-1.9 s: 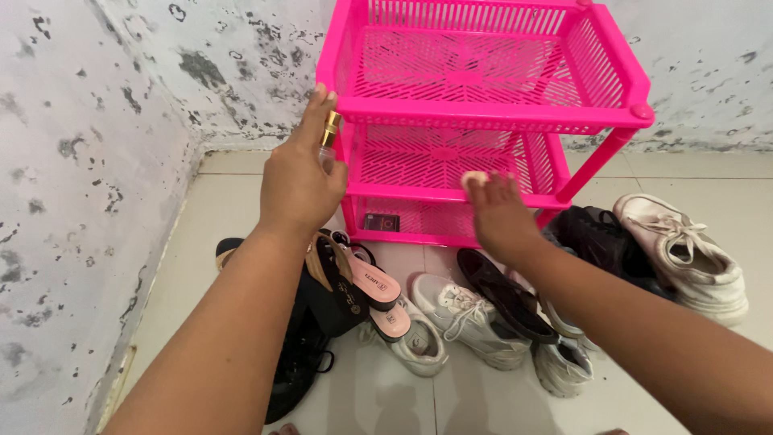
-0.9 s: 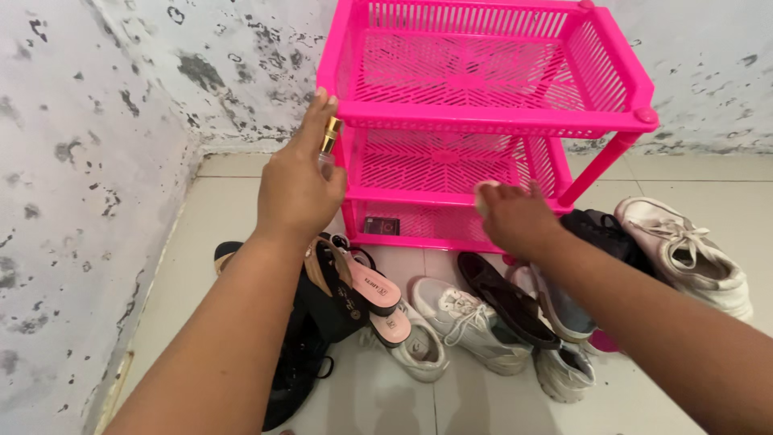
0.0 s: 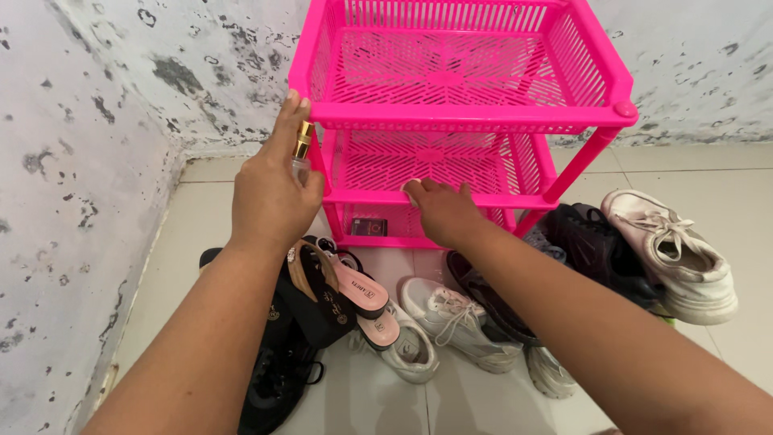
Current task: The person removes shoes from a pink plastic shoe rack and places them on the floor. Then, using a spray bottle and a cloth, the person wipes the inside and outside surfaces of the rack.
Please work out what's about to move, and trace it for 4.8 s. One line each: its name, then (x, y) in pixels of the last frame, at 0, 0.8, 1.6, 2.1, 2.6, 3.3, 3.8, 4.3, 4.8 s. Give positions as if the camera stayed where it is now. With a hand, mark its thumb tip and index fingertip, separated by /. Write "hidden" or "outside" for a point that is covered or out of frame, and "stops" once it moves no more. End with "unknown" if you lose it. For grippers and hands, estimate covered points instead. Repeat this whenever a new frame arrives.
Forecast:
pale yellow cloth: (412, 190) (458, 189) (453, 98) (537, 112) (410, 101) (544, 111) (428, 99) (435, 98) (569, 107)
right hand: (429, 212)/(413, 189) (469, 212)/(454, 190) (471, 136)/(456, 91) (535, 137)/(534, 113) (431, 139)/(409, 90) (541, 128)/(548, 111) (439, 143)/(423, 92) (460, 137)/(434, 90) (574, 131)/(572, 109)

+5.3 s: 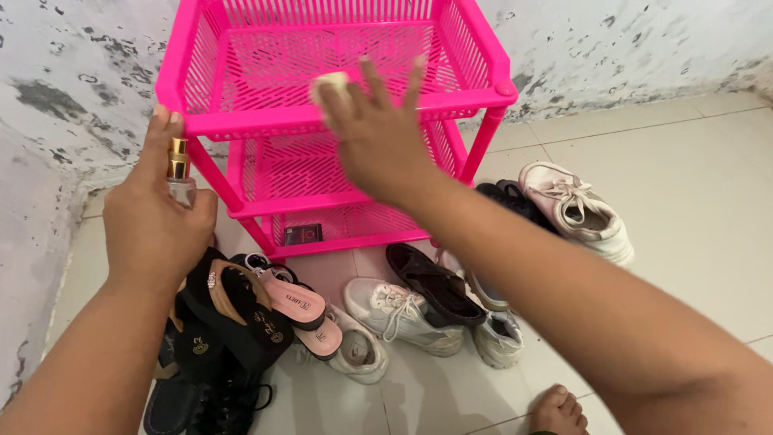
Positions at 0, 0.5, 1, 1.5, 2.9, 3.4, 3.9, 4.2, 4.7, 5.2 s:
pale yellow cloth: (329, 91) (210, 105) (392, 85) (467, 83) (410, 88) (505, 55) (503, 94) (487, 119) (466, 161) (481, 118)
left hand: (209, 187)/(157, 102) (208, 185)/(165, 106) (206, 186)/(175, 110) (207, 186)/(176, 110) (207, 189)/(176, 114) (213, 189)/(179, 115) (205, 186)/(162, 110) (205, 184)/(159, 106) (204, 188)/(164, 111) (206, 185)/(153, 100)
right hand: (345, 129)/(320, 77) (249, 162)/(197, 105) (406, 111)/(384, 78) (458, 113)/(463, 85) (419, 123)/(395, 80) (510, 56)/(488, 27) (527, 73)/(491, 69) (477, 117)/(486, 102) (459, 162)/(473, 150) (469, 115)/(489, 109)

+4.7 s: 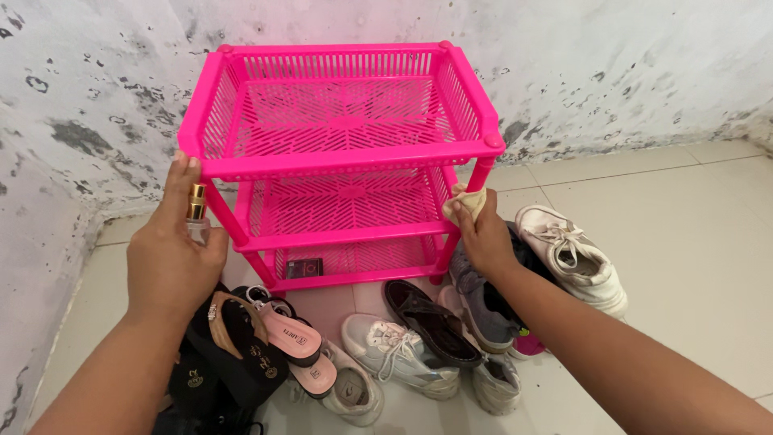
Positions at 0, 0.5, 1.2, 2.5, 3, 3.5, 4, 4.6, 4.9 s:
pale yellow cloth: (465, 203) (479, 165) (483, 163) (257, 199) (267, 196) (274, 258) (328, 238) (409, 228) (350, 225)
left hand: (218, 227)/(188, 158) (221, 225)/(180, 149) (225, 225)/(194, 155) (228, 231)/(206, 159) (227, 239)/(213, 165) (228, 231)/(206, 159) (223, 241)/(210, 163) (223, 232)/(205, 156) (219, 231)/(202, 154)
right hand: (458, 204)/(472, 193) (467, 162)/(486, 156) (474, 151)/(492, 148) (243, 207)/(242, 200) (252, 198)/(245, 194) (269, 255)/(258, 240) (332, 260)/(321, 219) (426, 240)/(409, 199) (366, 244)/(349, 215)

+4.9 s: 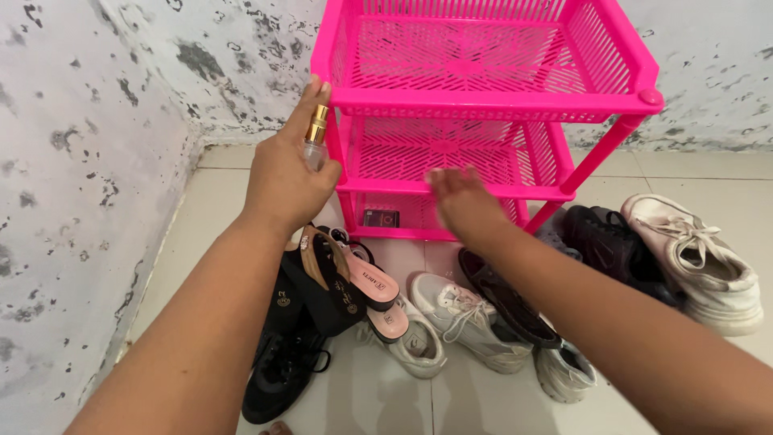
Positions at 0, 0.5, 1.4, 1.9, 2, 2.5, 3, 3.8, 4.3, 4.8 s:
clear spray bottle with gold nozzle: (312, 155) (318, 159) (314, 157) (314, 158) (316, 160) (314, 158) (319, 158) (344, 136) (507, 240) (535, 309)
pale yellow cloth: (434, 181) (410, 177) (469, 177) (452, 178) (479, 181) (499, 164) (486, 179) (510, 154) (608, 165) (621, 190)
left hand: (327, 162)/(325, 82) (336, 166)/(333, 85) (328, 165)/(322, 83) (327, 162)/(328, 85) (326, 163)/(328, 85) (330, 163)/(327, 87) (329, 162)/(331, 81) (385, 125)/(352, 41) (580, 216)/(549, 38) (580, 317)/(597, 219)
right hand: (446, 203)/(434, 171) (420, 210)/(406, 173) (483, 209)/(468, 172) (466, 208)/(449, 174) (493, 213)/(474, 176) (502, 178)/(497, 146) (496, 206)/(485, 175) (525, 155)/(498, 115) (635, 158)/(594, 127) (637, 194)/(620, 153)

